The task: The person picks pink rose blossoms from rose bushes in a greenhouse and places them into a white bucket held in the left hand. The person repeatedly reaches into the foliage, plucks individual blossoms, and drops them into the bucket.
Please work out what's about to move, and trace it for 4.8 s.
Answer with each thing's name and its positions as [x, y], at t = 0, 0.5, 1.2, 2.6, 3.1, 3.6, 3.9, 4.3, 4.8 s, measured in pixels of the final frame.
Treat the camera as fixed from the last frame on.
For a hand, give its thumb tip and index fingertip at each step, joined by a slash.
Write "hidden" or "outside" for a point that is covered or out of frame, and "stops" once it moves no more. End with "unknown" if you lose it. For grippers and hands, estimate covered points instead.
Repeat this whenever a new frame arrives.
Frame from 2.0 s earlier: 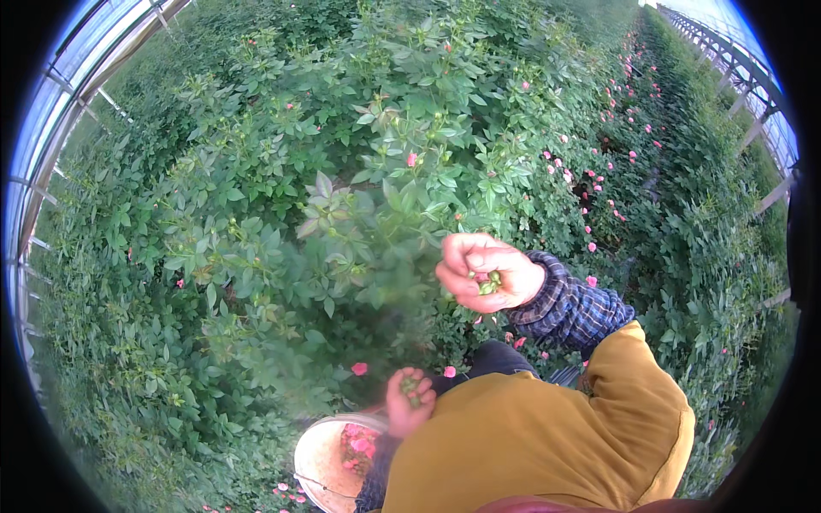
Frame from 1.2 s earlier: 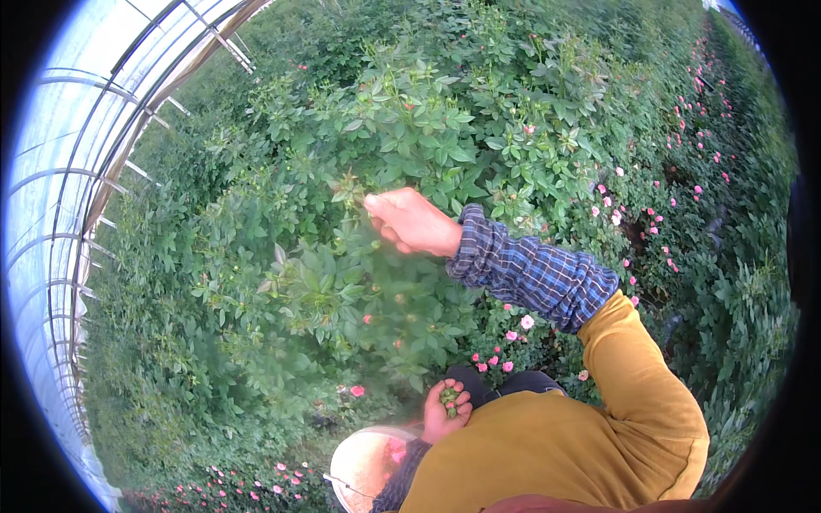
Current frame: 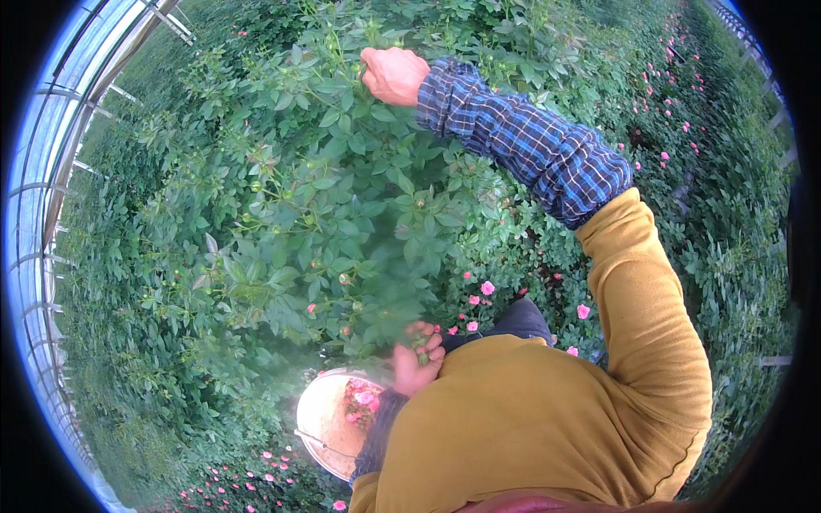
white bucket: [344, 421] [473, 403] [499, 402] [473, 368] [447, 353] [440, 357] [433, 356] [428, 363] [428, 366]
handful of green rose buds: [419, 349] [519, 287] hidden hidden hidden hidden hidden hidden hidden
handful of green and pink rose buds: hidden [537, 246] [585, 165] hidden hidden hidden hidden hidden hidden
left hand: [411, 326]/[418, 327] [501, 269]/[509, 266] [567, 235]/[572, 234] [533, 230]/[542, 229] [527, 225]/[535, 226] [513, 229]/[520, 229] [498, 232]/[505, 231] [487, 242]/[494, 242] [481, 243]/[487, 240]
right hand: [361, 69]/[373, 65] [529, 226]/[519, 230] [582, 140]/[571, 135] [465, 182]/[459, 174] [505, 88]/[492, 85] [483, 93]/[492, 107] [453, 93]/[444, 97] [392, 83]/[385, 78] [371, 108]/[362, 99]

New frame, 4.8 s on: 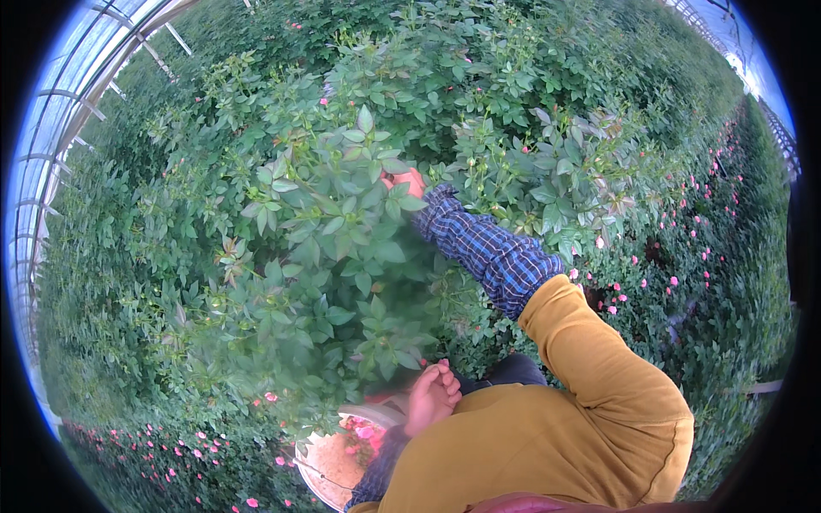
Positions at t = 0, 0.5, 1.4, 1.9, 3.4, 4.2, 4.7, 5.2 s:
white bucket: [346, 458] [354, 447] [366, 436] [442, 423] [524, 432] [514, 412] [520, 423] [517, 422]
handful of green rose buds: hidden hidden hidden [526, 355] [571, 338] [571, 316] stops
left hand: [435, 370]/[443, 367] [447, 368]/[454, 368] [462, 361]/[472, 361] [521, 334]/[528, 331] [564, 317]/[568, 316] [565, 296]/[569, 297] [559, 300]/[563, 300] [567, 297]/[569, 292]
right hand: [379, 182]/[374, 167] [416, 168]/[405, 166] [481, 160]/[472, 179] [578, 331]/[569, 328] [649, 218]/[641, 201] [559, 206]/[563, 202] [622, 197]/[615, 191] [565, 133]/[554, 112]

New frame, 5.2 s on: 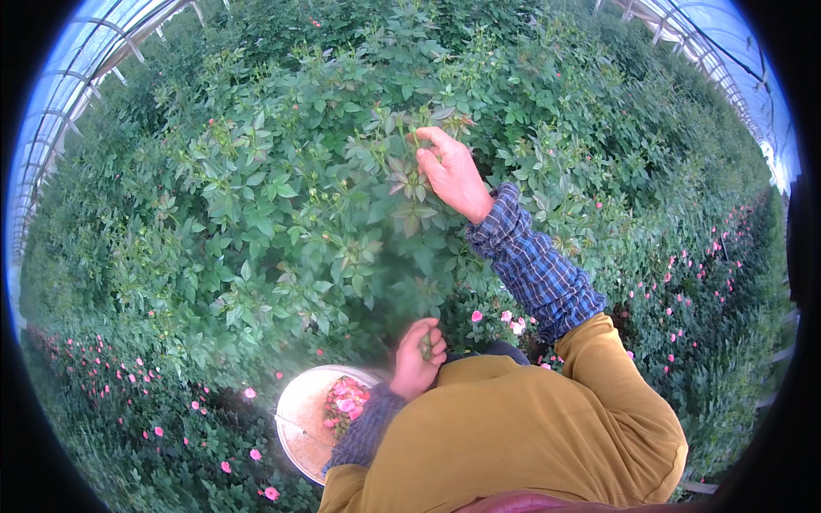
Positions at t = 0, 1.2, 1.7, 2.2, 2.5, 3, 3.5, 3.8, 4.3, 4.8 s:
white bucket: [328, 419] [321, 413] [314, 409] [306, 400] [299, 393] [319, 363] [392, 366] [443, 385] [504, 420] [513, 438]
handful of green rose buds: [426, 346] hidden hidden hidden hidden hidden hidden hidden hidden [508, 342]
handful of green and pink rose buds: hidden hidden [449, 232] [466, 253] [476, 266] [492, 287] hidden hidden hidden [585, 196]
rose branch with reddish leaves: [417, 164] [406, 282] [390, 297] [394, 319] [380, 309] [390, 224] [388, 188] stops
left hand: [425, 326]/[431, 321] [393, 333]/[388, 323] [390, 334]/[386, 325] [386, 341]/[382, 332] [382, 343]/[377, 335] [375, 302]/[373, 287] [455, 297]/[454, 298] [484, 296]/[482, 297] [498, 312]/[495, 313] [498, 322]/[496, 322]
right hand: [420, 150]/[415, 128] [404, 306]/[408, 301] [439, 214]/[436, 221] [427, 178]/[432, 164] [431, 185]/[438, 182] [486, 267]/[482, 277] [573, 218]/[569, 205] [550, 205]/[545, 190] [557, 235]/[551, 227] [582, 174]/[578, 184]

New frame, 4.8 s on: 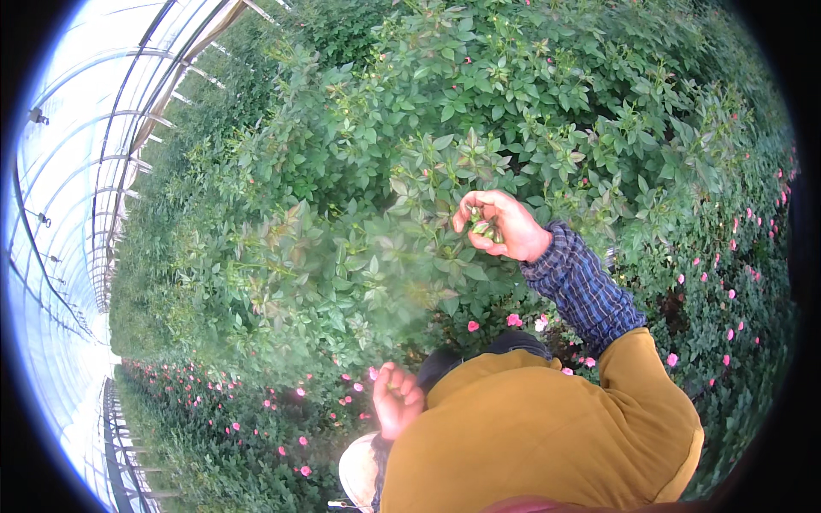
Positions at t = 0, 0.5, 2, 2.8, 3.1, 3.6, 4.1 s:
white bucket: [363, 472] [360, 461] [368, 444] [365, 441] [364, 434] [367, 430] [369, 438]
handful of green rose buds: [396, 390] [396, 385] [405, 372] stops
handful of green and pink rose buds: [484, 226] hidden [618, 217] hidden hidden hidden hidden
left hand: [385, 371]/[387, 369] [387, 363]/[390, 362] [398, 348]/[402, 347] [391, 349]/[394, 349] [394, 343]/[398, 346] [396, 343]/[399, 348] [391, 351]/[394, 355]
right hand: [477, 195]/[471, 212] [411, 176]/[406, 171] [626, 196]/[616, 191] [543, 207]/[542, 196] [568, 232]/[566, 244] [593, 189]/[587, 189] [579, 176]/[584, 175]

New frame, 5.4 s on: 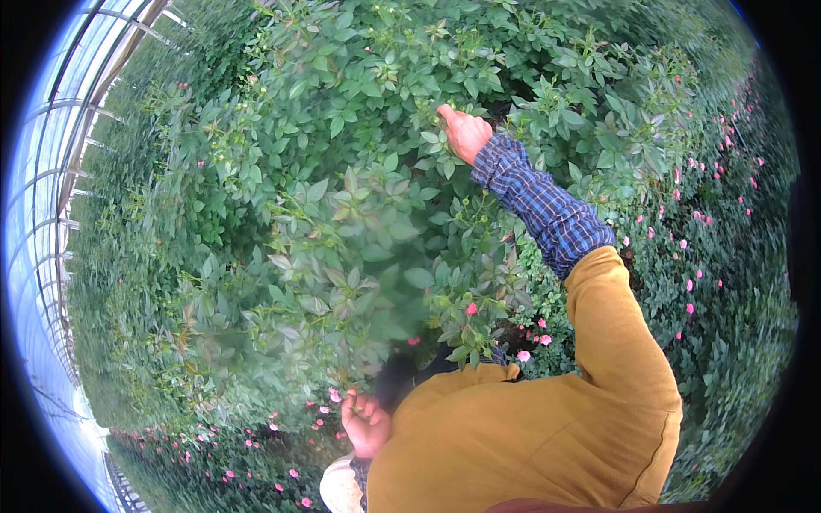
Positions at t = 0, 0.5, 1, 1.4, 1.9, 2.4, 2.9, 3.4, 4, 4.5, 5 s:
white bucket: [344, 486] [349, 487] [337, 480] [325, 487] [331, 494] [351, 485] [396, 472] [401, 479] [379, 457] [409, 440] [480, 437]
handful of green rose buds: [362, 416] [367, 417] [363, 413] [369, 436] [396, 443] [460, 431] [483, 414] [508, 393] [467, 375] [503, 364] [570, 345]
handful of green and pink rose buds: hidden hidden [557, 297] [547, 332] [533, 373] [517, 409] hidden hidden hidden hidden hidden
left hand: [348, 396]/[350, 395] [354, 397]/[356, 395] [353, 394]/[355, 392] [361, 416]/[363, 412] [390, 426]/[395, 424] [460, 418]/[466, 415] [543, 411]/[547, 409] [510, 370]/[516, 367] [463, 352]/[469, 350] [506, 339]/[508, 334] [570, 321]/[573, 319]
right hand: [448, 130]/[438, 114] [438, 146]/[442, 143] [560, 268]/[549, 278] [467, 298]/[459, 277] [493, 307]/[485, 290] [517, 392]/[507, 390] outside [442, 171]/[446, 164] [394, 186]/[387, 176] [528, 238]/[513, 237] [521, 132]/[513, 116]

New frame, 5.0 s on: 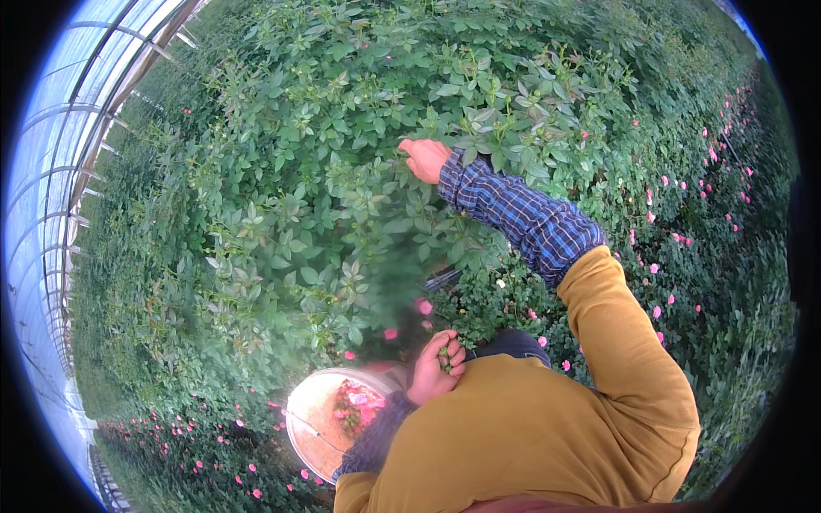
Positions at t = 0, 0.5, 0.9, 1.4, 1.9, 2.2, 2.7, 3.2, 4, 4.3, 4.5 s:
white bucket: [341, 422] [341, 444] [340, 437] [336, 428] [337, 432] [338, 432] [330, 427] [335, 424] [371, 427] [386, 431] [391, 436]
handful of green rose buds: [445, 359] [410, 360] [411, 357] [413, 352] [408, 354] [409, 351] [405, 356] [403, 360] [439, 343] [448, 339] [455, 341]
handful of green rose buds: hidden hidden hidden hidden hidden hidden hidden [456, 155] [509, 205] [538, 236] [554, 254]
left hand: [446, 335]/[451, 334] [405, 339]/[408, 337] [406, 332]/[409, 329] [410, 328]/[413, 327] [404, 332]/[408, 329] [406, 328]/[408, 328] [401, 332]/[401, 332] [397, 335]/[400, 334] [434, 317]/[434, 316] [444, 313]/[443, 313] [450, 315]/[450, 314]
right hand: [409, 161]/[404, 148] [406, 169]/[410, 165] [416, 204]/[411, 205] [446, 211]/[444, 203] [453, 206]/[454, 202] [435, 171]/[438, 179] [424, 129]/[421, 121] [453, 143]/[453, 160] [453, 234]/[456, 223] [480, 252]/[473, 261] [545, 238]/[528, 233]

